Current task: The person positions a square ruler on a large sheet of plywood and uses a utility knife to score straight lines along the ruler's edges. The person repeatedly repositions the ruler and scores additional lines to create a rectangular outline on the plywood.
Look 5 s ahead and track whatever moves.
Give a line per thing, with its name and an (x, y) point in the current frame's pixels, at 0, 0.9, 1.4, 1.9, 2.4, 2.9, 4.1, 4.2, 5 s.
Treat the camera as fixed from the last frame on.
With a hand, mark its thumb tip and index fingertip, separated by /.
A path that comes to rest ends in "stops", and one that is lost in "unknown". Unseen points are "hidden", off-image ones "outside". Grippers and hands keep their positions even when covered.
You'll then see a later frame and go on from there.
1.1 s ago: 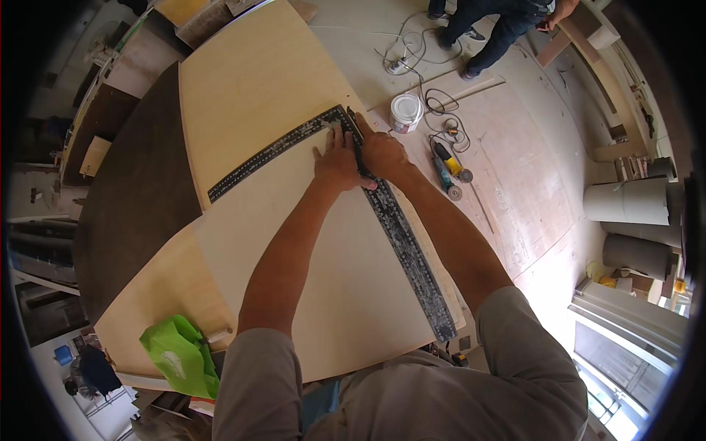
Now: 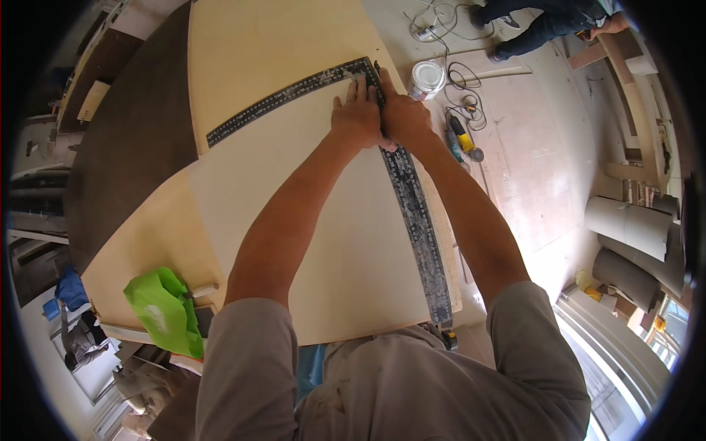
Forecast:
black metal square ruler: (396, 158) (396, 158) (396, 158) (396, 158) (396, 158) (408, 175) (323, 12) (324, 11) (336, 6)
utility knife: (379, 77) (381, 87) (467, 208) (450, 262) (457, 280) (458, 285) (391, 105) (390, 102) (419, 84)
off-white thin plywood sheet: (325, 226) (325, 226) (325, 226) (325, 226) (325, 226) (311, 213) (317, 233) (317, 233) (310, 251)
right hand: (384, 109)/(386, 72) (387, 125)/(389, 80) (456, 229)/(464, 219) (442, 284)/(456, 267) (446, 302)/(456, 287) (444, 301)/(450, 295) (382, 99)/(380, 96) (380, 93)/(377, 90) (408, 93)/(413, 97)

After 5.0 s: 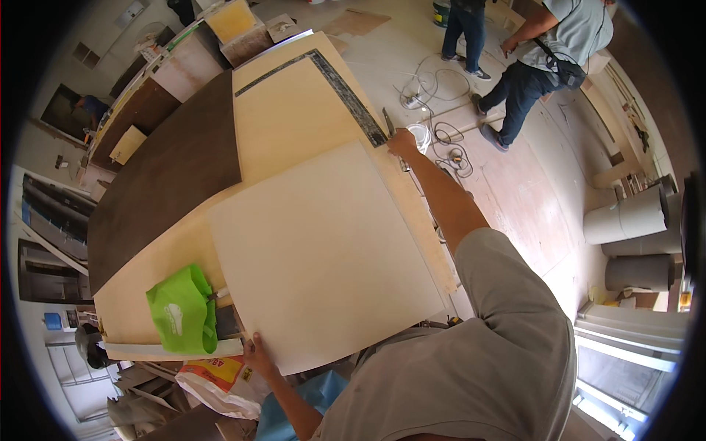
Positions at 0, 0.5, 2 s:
utility knife: (394, 135) (421, 187) hidden
off-white thin plywood sheet: (320, 256) (329, 245) (332, 249)
left hand: (256, 333)/(260, 341) (261, 315)/(266, 325) (269, 323)/(273, 332)
right hand: (387, 142)/(391, 145) (413, 197)/(419, 194) (365, 129)/(366, 120)

